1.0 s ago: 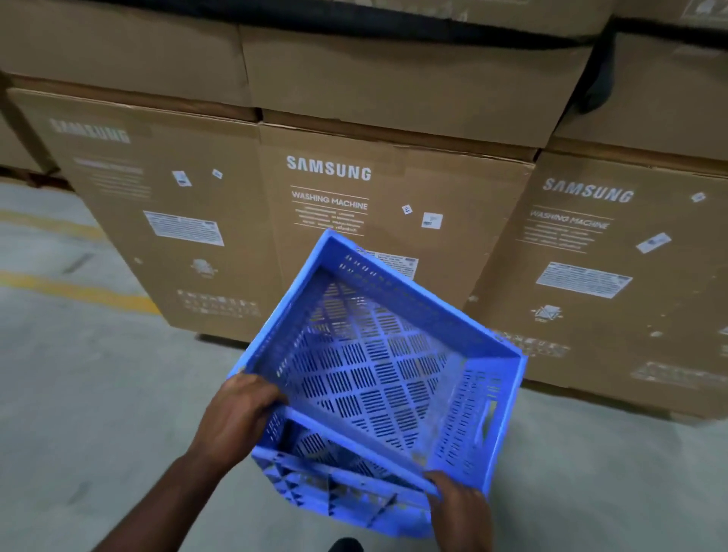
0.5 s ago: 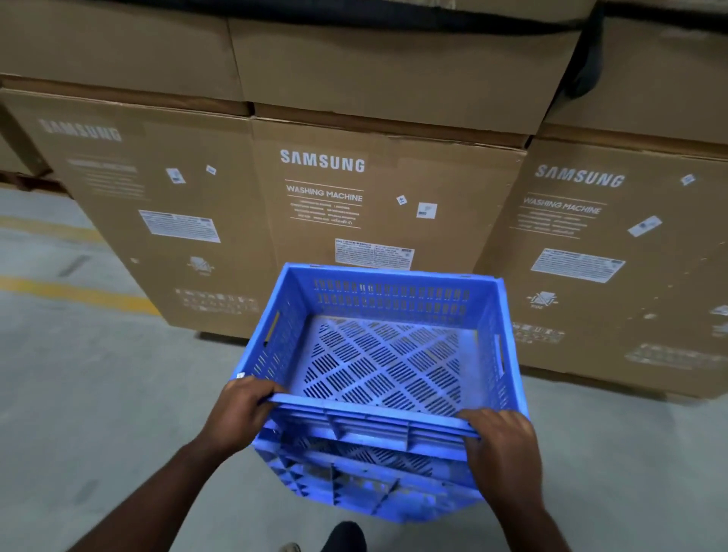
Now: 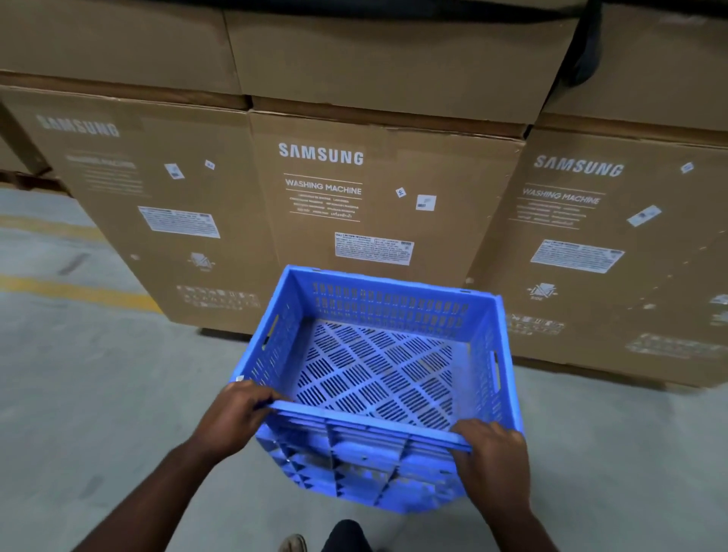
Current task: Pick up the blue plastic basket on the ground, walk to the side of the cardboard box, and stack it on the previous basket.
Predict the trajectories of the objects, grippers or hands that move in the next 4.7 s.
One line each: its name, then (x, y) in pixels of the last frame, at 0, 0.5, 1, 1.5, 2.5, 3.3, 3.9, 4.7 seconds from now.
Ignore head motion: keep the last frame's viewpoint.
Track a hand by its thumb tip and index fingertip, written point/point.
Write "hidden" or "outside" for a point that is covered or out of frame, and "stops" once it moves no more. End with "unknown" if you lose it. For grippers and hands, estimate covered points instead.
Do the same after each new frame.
blue plastic basket: (381, 362) (391, 355) (384, 330) (376, 343) (372, 364) (381, 374) stops
left hand: (272, 411)/(288, 403) (286, 421)/(288, 412) (282, 377)/(287, 370) (275, 386)/(281, 380) (268, 404)/(275, 398) (291, 422)/(275, 418) (298, 411)/(290, 414) (302, 396)/(288, 411)
right hand: (456, 464)/(461, 450) (468, 458)/(462, 440) (456, 422)/(453, 401) (413, 471)/(408, 459) (455, 463)/(460, 449) (469, 476)/(478, 461) (477, 482)/(476, 464) (438, 453)/(444, 426)

